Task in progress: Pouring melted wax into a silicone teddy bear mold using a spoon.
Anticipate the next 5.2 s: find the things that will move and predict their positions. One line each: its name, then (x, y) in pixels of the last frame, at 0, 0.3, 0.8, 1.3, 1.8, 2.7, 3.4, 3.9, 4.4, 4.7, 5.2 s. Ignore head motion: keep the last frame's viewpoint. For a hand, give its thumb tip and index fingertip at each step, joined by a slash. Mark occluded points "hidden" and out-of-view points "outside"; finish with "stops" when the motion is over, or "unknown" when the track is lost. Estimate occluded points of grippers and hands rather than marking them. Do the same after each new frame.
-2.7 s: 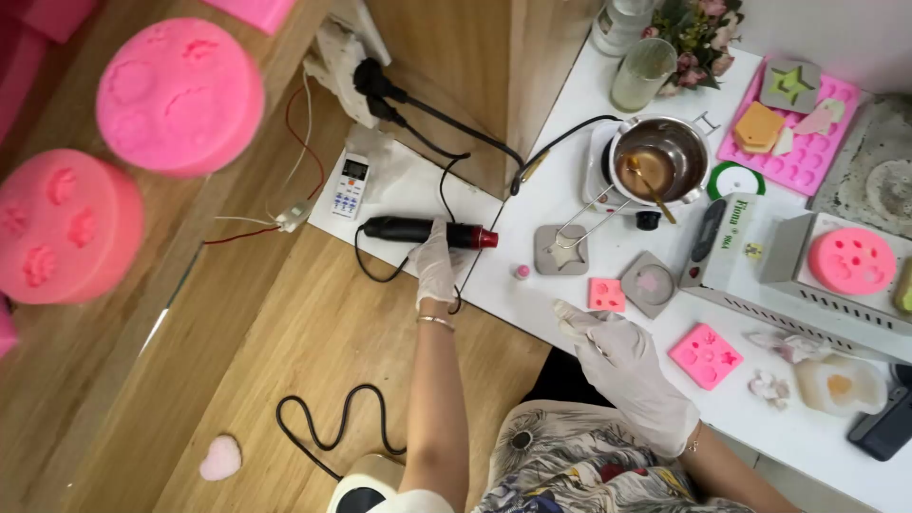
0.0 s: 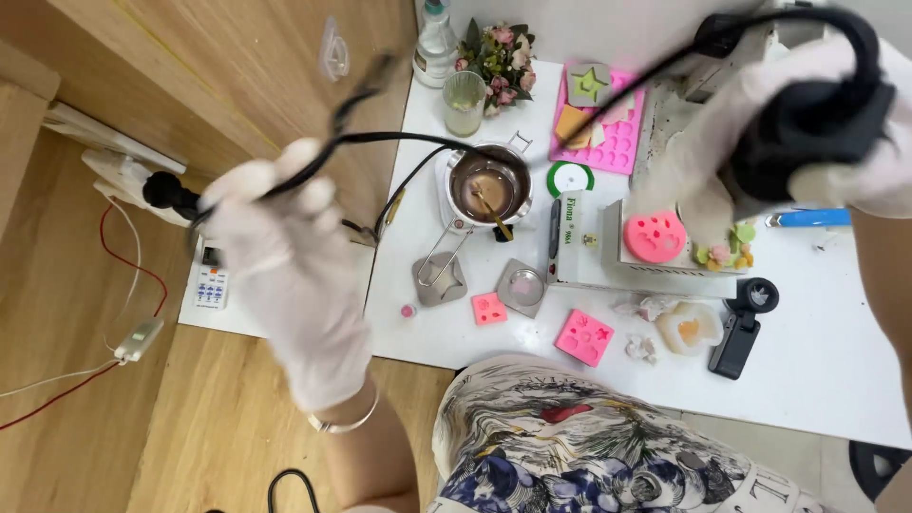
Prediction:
black heat gun with red nozzle: hidden (611, 85) (567, 108) (559, 122) (554, 126) (540, 117) (537, 126) (540, 125) (542, 126) (539, 127) (534, 131)
left hand: (235, 200)/(275, 184) (140, 421)/(129, 425) (348, 372)/(339, 330) (432, 277)/(368, 197) (489, 269)/(431, 207) (403, 104)/(435, 89) (354, 54)/(373, 32) (304, 79)/(321, 51) (283, 148)/(291, 123) (274, 180)/(291, 179) (269, 201)/(289, 207)

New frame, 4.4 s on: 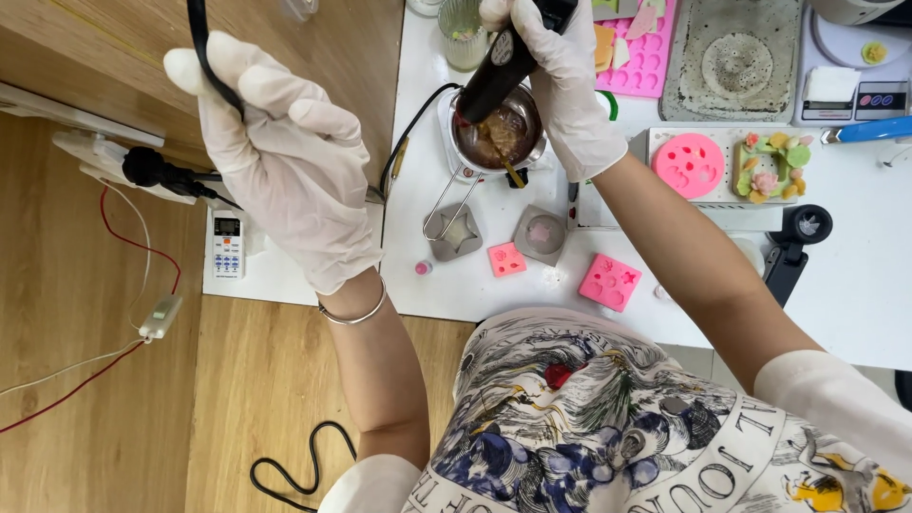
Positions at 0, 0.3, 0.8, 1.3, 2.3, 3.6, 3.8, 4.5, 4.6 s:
left hand: (213, 111)/(211, 82) (207, 148)/(218, 146) (205, 172)/(221, 178) (208, 186)/(214, 181) (217, 172)/(228, 175) (213, 170)/(228, 171) (220, 177)/(230, 173) stops
right hand: (519, 3)/(512, 7) (517, 9)/(509, 9) (512, 15)/(507, 5) (509, 15)/(498, 13) (506, 7)/(498, 7) (510, 12)/(501, 11) stops

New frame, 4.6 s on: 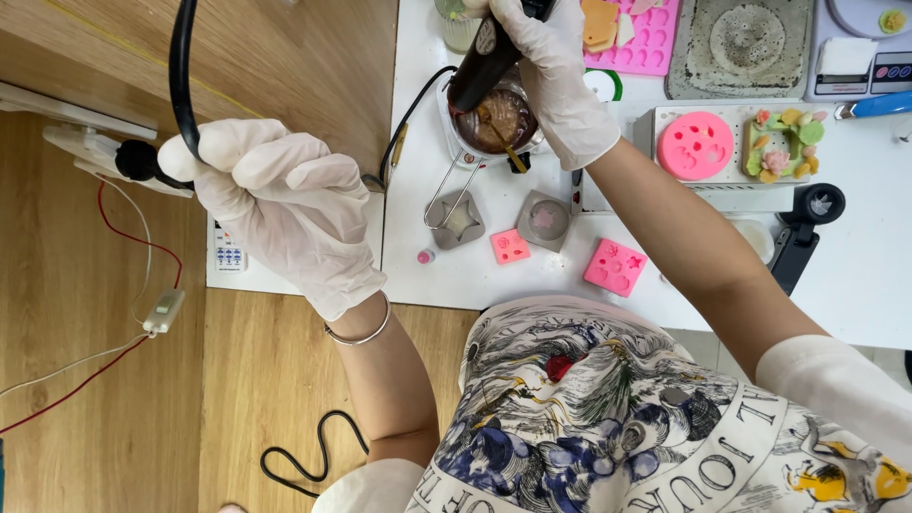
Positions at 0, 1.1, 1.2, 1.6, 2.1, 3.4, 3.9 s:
left hand: (203, 181)/(211, 174) (205, 183)/(216, 178) (204, 181)/(216, 179) (194, 184)/(210, 186) (189, 193)/(207, 192) (180, 187)/(202, 189) (235, 151)/(261, 97)
right hand: (502, 0)/outside (505, 13)/(493, 11) (507, 13)/(497, 9) outside/(497, 7) (493, 15)/(490, 30) (481, 21)/(483, 25) (484, 23)/(491, 28)

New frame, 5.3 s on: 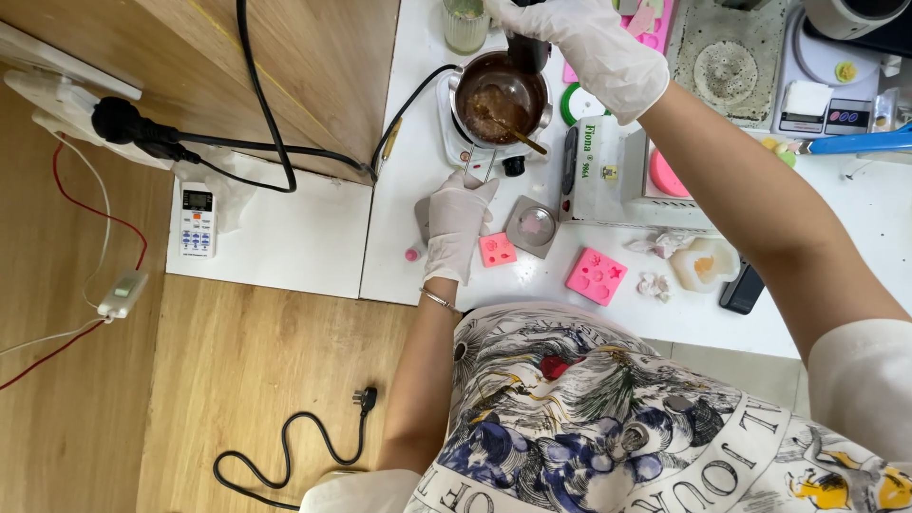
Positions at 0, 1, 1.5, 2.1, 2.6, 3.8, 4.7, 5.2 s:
black heat gun with red nozzle: (526, 26) (500, 19) (498, 19) (488, 22) (488, 28) (503, 44) stops
right hand: (492, 16)/(499, 28) (463, 35)/(485, 21) (459, 43)/(483, 22) (456, 54)/(480, 27) (459, 64)/(471, 32) (467, 72)/(458, 34) (462, 60)/(464, 31) (463, 31)/(475, 20)

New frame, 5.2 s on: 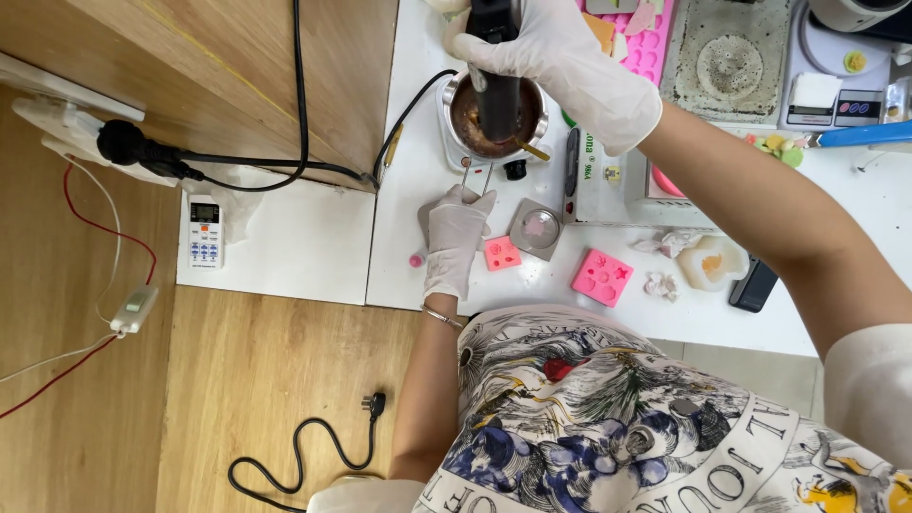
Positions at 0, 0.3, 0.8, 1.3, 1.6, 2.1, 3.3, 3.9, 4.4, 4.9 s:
black heat gun with red nozzle: (496, 61) (487, 67) (485, 65) (482, 60) (479, 58) (476, 57) (498, 31) (384, 236) (332, 307) (310, 269)
steel melting pot with wire handle: (494, 114) (497, 116) (496, 117) (495, 116) (495, 115) (496, 115) (499, 119) (502, 113) (498, 134) (503, 139)
left hand: (494, 195)/(483, 206) (495, 195)/(484, 207) (495, 194)/(485, 208) (495, 195)/(485, 209) (495, 195)/(485, 209) (496, 193)/(486, 209) (496, 199)/(486, 215) (490, 221)/(488, 223) (498, 217)/(497, 216) (500, 219)/(520, 218)
right hand: (453, 50)/(465, 39) (454, 44)/(465, 33) (460, 24)/(473, 34) (458, 21)/(463, 21) (455, 23)/(466, 27) (448, 24)/(462, 29) (462, 11)/(478, 24) (402, 257)/(357, 218) (367, 389)/(334, 373) (406, 391)/(396, 380)

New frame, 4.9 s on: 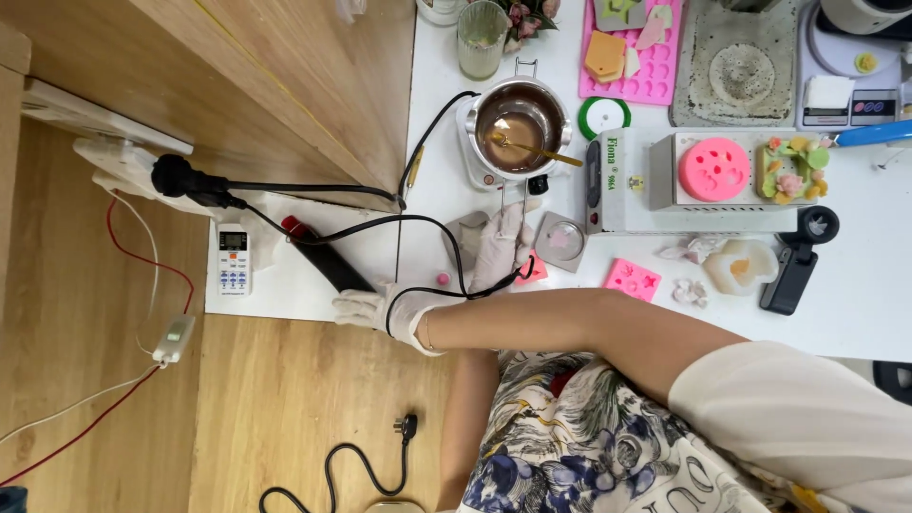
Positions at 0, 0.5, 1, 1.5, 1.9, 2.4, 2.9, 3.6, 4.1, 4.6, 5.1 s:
black heat gun with red nozzle: (331, 264) (365, 267) stops
small gold spoon: (539, 151) (539, 151) (539, 151) (539, 151) (513, 146) (509, 144) (526, 121) (503, 158) (499, 159) (498, 157) (503, 172)
left hand: (517, 208)/(536, 206) (503, 203)/(526, 203) (501, 203)/(522, 205) (489, 200)/(531, 208) (484, 197)/(522, 205) (495, 187)/(519, 208) (493, 188)/(530, 204) (494, 191)/(518, 214) stops
right hand: (439, 378)/(428, 368) (488, 310)/(498, 303) (508, 269)/(501, 251) (392, 352)/(420, 345) (535, 187)/(543, 179) (528, 150)/(520, 134) (536, 133)/(531, 106) (519, 190)/(496, 157) (514, 192)/(493, 156) (513, 201)/(495, 153) (515, 168)/(508, 163)

